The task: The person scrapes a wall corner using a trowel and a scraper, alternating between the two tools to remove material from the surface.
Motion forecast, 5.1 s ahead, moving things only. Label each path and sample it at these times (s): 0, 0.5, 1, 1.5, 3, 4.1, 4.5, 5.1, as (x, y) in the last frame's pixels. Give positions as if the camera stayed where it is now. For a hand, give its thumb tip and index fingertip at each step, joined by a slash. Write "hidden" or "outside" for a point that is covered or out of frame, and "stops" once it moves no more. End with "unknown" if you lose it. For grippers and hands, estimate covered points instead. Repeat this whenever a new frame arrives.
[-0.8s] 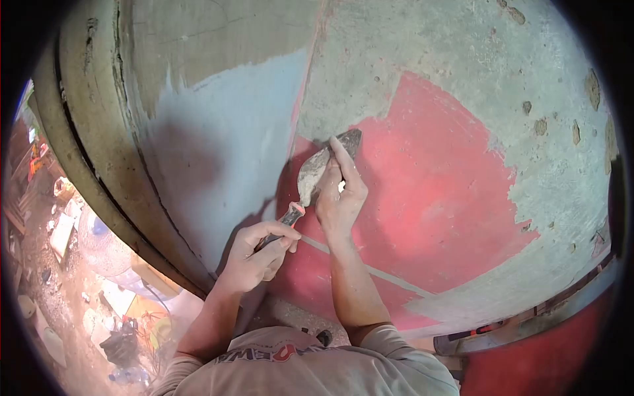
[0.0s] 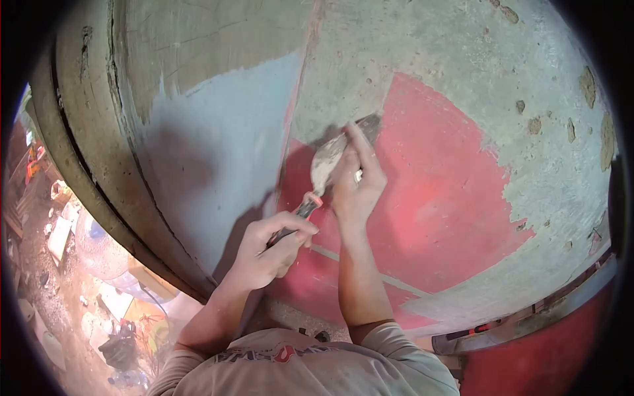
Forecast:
pointed metal trowel with black and orange handle: (324, 171) (311, 184) (314, 180) (343, 165) (321, 227) (326, 219) (321, 226) (328, 215)
left hand: (298, 234)/(310, 232) (291, 246)/(301, 244) (293, 242)/(303, 238) (324, 235)/(335, 234) (289, 271)/(308, 275) (308, 272)/(321, 260) (305, 280)/(317, 269) (311, 271)/(324, 265)
right hand: (351, 152)/(351, 129) (335, 162)/(333, 141) (338, 155)/(335, 133) (369, 141)/(364, 115) (338, 209)/(350, 189) (349, 191)/(343, 173) (342, 198)/(338, 182) (341, 209)/(337, 189)

